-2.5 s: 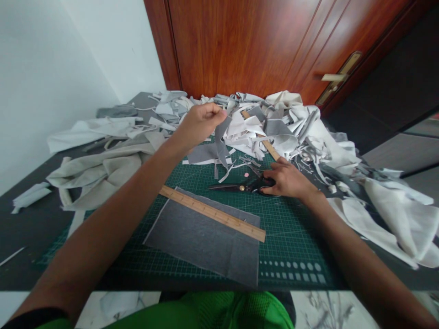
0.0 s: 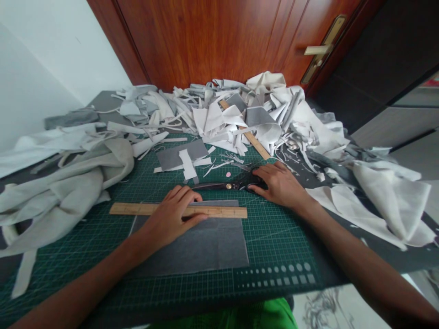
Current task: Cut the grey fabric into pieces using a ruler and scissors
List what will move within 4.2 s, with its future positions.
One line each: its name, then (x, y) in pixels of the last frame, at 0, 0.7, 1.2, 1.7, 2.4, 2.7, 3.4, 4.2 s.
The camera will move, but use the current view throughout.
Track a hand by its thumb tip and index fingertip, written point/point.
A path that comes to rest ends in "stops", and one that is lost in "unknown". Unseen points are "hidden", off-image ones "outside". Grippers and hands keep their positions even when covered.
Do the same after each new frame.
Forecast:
wooden ruler: (178, 211) (177, 211) (177, 217) (180, 223) stops
left hand: (205, 214)/(200, 206) (204, 218)/(207, 213) (206, 222)/(205, 217) (210, 230)/(215, 221) (216, 232)/(226, 217) (212, 229)/(223, 220) (215, 235)/(230, 218) (210, 222)/(217, 201)

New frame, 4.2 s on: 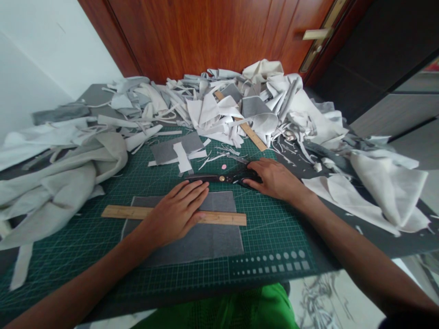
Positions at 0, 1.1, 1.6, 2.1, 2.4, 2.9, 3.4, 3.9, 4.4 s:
wooden ruler: (174, 216) (170, 217) (169, 222) (167, 222) (171, 225) stops
black tailor scissors: (224, 178) (224, 178) (225, 178) (227, 173) (227, 170) (228, 170) (228, 171) (234, 165) (236, 161)
left hand: (205, 214)/(212, 193) (201, 221)/(204, 213) (199, 213)/(205, 205) (213, 237)/(229, 219) (223, 223)/(232, 203) (214, 205)/(214, 197) (213, 206)/(213, 200) (211, 201)/(211, 203) (208, 191)/(208, 202)
right hand: (244, 181)/(246, 173) (244, 181)/(248, 171) (245, 179)/(249, 170) (248, 172)/(250, 164) (246, 171)/(249, 165) (247, 171)/(248, 165) (248, 171)/(249, 163) (253, 169)/(255, 161) (252, 172)/(255, 155)

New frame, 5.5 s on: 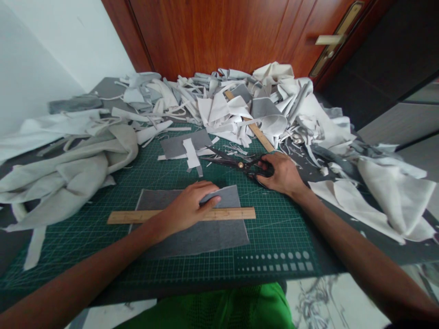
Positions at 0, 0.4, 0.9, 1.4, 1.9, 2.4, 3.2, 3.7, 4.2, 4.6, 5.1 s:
wooden ruler: (182, 216) (182, 216) (182, 216) (228, 221) (226, 209) stops
grey fabric rectangle: (189, 221) (188, 222) (195, 219) (228, 218) stops
black tailor scissors: (243, 165) (239, 166) (240, 168) (242, 176) (236, 184) (232, 186) stops
left hand: (221, 197)/(220, 199) (162, 195)/(150, 186) (173, 194)/(162, 198) (206, 187)/(209, 185) (206, 193)/(213, 187) (205, 193)/(212, 190) (202, 191)/(207, 191) (203, 191)/(207, 194) (203, 190)/(206, 195) (203, 190)/(205, 195) (204, 190)/(201, 200)
right hand: (257, 174)/(261, 170) (255, 175)/(258, 169) (256, 176)/(259, 169) (257, 184)/(258, 174) (254, 190)/(254, 179) (250, 191)/(253, 183) (249, 191)/(255, 185) (249, 190)/(256, 186) stops

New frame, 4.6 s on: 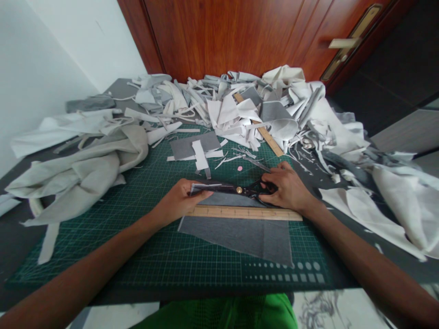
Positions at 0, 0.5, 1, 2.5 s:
black tailor scissors: (241, 190) (241, 189) (255, 171) (259, 187)
left hand: (213, 193)/(214, 197) (213, 193)/(209, 202) (215, 190)/(219, 190) (211, 187)/(212, 191)
right hand: (259, 193)/(267, 191) (258, 192)/(268, 192) (266, 182)/(276, 185) (278, 190)/(279, 185)

